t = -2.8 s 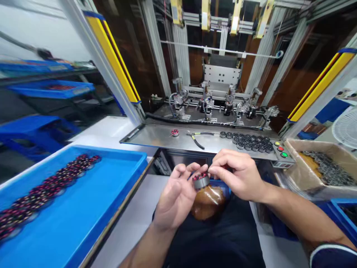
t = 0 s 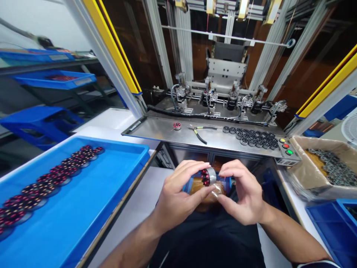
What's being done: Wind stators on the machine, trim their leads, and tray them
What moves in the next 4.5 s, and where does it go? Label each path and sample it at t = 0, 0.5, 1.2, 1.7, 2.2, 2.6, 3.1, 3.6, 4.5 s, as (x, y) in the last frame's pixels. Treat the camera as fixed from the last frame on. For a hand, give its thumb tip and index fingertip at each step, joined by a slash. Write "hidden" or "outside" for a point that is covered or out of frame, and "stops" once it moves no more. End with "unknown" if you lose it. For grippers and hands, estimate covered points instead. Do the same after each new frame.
wound stator with red coils: (209, 176) (208, 180) (206, 188) (169, 175) (161, 177) (168, 171) (187, 174) (188, 177) (184, 183)
cutting pliers with green-black handles: (197, 132) (197, 132) (197, 132) (197, 132) (199, 133) (212, 144) (214, 200) (210, 200) (207, 203)
left hand: (213, 187)/(212, 166) (211, 192)/(209, 171) (204, 195)/(212, 179) (171, 183)/(167, 167) (159, 175)/(160, 168) (168, 173)/(169, 162) (192, 179)/(189, 164) (192, 182)/(189, 166) (183, 185)/(186, 179)
right hand: (216, 195)/(219, 176) (214, 182)/(219, 190) (212, 182)/(217, 189) (199, 136)/(201, 126) (200, 139)/(200, 132) (221, 149)/(209, 144) (211, 217)/(207, 187) (210, 212)/(201, 187) (211, 215)/(199, 188)

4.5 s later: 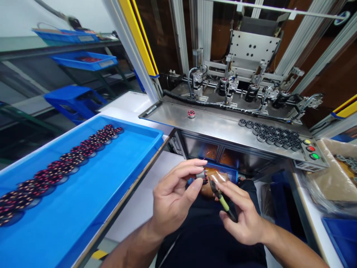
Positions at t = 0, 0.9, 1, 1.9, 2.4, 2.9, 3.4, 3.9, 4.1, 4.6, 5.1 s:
wound stator with red coils: (201, 176) (204, 179) (205, 180) (205, 179) (208, 179) (209, 179) (208, 179) (197, 184) (181, 181) (144, 190) (16, 235)
cutting pliers with green-black handles: (223, 200) (225, 197) (225, 197) (243, 197) (238, 210) (234, 205) (238, 190) (239, 190) (236, 184) (218, 121) (213, 121)
left hand: (199, 178)/(204, 173) (201, 183)/(207, 176) (202, 184)/(208, 178) (202, 180)/(204, 175) (204, 184)/(205, 173) (205, 186)/(205, 173) (205, 186)/(206, 176) (195, 187)/(197, 183) (179, 193)/(169, 164) (123, 210)/(140, 160) (29, 229)/outside
right hand: (224, 212)/(215, 184) (229, 209)/(218, 180) (228, 209)/(217, 180) (245, 213)/(235, 184) (247, 233)/(237, 197) (241, 229)/(222, 192) (239, 209)/(226, 180) (239, 209)/(233, 182) (235, 197)/(229, 173) (219, 127)/(219, 119) (213, 125)/(216, 121)

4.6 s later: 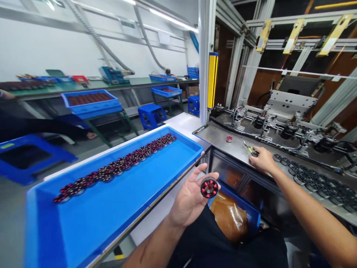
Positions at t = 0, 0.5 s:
wound stator with red coils: (209, 188) (117, 192)
left hand: (201, 195)/(206, 167) (125, 191)/(113, 177)

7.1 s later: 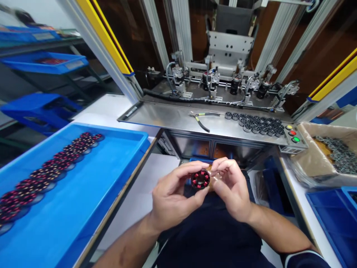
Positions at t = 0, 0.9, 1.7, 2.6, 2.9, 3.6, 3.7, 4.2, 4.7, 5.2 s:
wound stator with red coils: (200, 179) (195, 180) (196, 184) (205, 190) (205, 182) (203, 174) (204, 173) (203, 170) (199, 182) (202, 175)
left hand: (206, 188)/(204, 169) (203, 188)/(198, 168) (205, 194)/(206, 172) (211, 203)/(213, 175) (213, 199)/(213, 171) (214, 195)/(201, 160) (208, 199)/(206, 162) (191, 181)/(204, 165) (187, 185)/(207, 177) (190, 198)/(189, 180)
right hand: (213, 182)/(216, 176) (211, 183)/(211, 186) (213, 184)/(210, 185) (212, 213)/(206, 196) (218, 194)/(211, 196) (219, 176)/(214, 181) (219, 174)/(215, 180) (218, 170)/(214, 177) (214, 177)/(210, 184) (218, 169)/(217, 178)

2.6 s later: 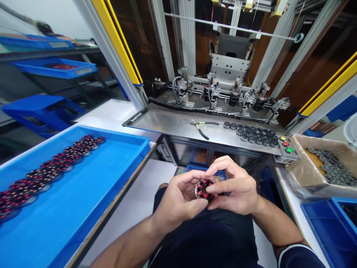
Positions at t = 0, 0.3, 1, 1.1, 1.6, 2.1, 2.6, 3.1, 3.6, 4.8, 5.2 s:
wound stator with red coils: (204, 190) (204, 183) (203, 177) (203, 176) (203, 173) (199, 183) (202, 177) (205, 179) (202, 184) (206, 188) (203, 184)
left hand: (209, 202)/(211, 177) (211, 197)/(212, 174) (212, 196)/(201, 164) (206, 198)/(205, 166) (192, 182)/(203, 169) (189, 185)/(206, 180) (191, 196)/(190, 181) (203, 185)/(209, 179) (185, 200)/(185, 174) (200, 180)/(216, 192) (181, 176)/(193, 165)
right hand: (209, 210)/(205, 195) (215, 194)/(210, 195) (216, 179)/(213, 183) (217, 178)/(213, 182) (216, 173)/(212, 180) (212, 179)/(208, 185) (216, 172)/(215, 181) (216, 186)/(213, 183) (215, 176)/(214, 183) (214, 189)/(211, 189) (211, 175)/(212, 182)

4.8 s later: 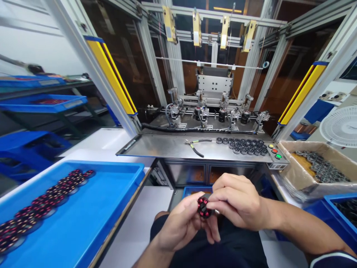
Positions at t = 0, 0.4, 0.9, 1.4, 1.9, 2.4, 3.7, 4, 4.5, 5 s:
wound stator with red coils: (205, 206) (202, 202) (203, 194) (205, 213) (207, 200) (198, 190) (211, 195) (209, 194) (209, 197) (200, 199)
left hand: (199, 200)/(216, 209) (181, 198)/(191, 186) (200, 202)/(210, 195) (200, 197)/(221, 216) (203, 215)/(203, 187) (200, 203)/(195, 186) (215, 209)/(213, 186) (212, 205)/(211, 184) (206, 209)/(209, 184) (200, 210)/(207, 194)
right hand: (211, 205)/(209, 206) (208, 193)/(209, 199) (209, 194)/(209, 200) (209, 205)/(209, 208) (211, 188)/(215, 195) (204, 199)/(207, 209) (218, 208)/(217, 189) (220, 199)/(218, 201) (219, 202)/(224, 203) (206, 214)/(209, 209)

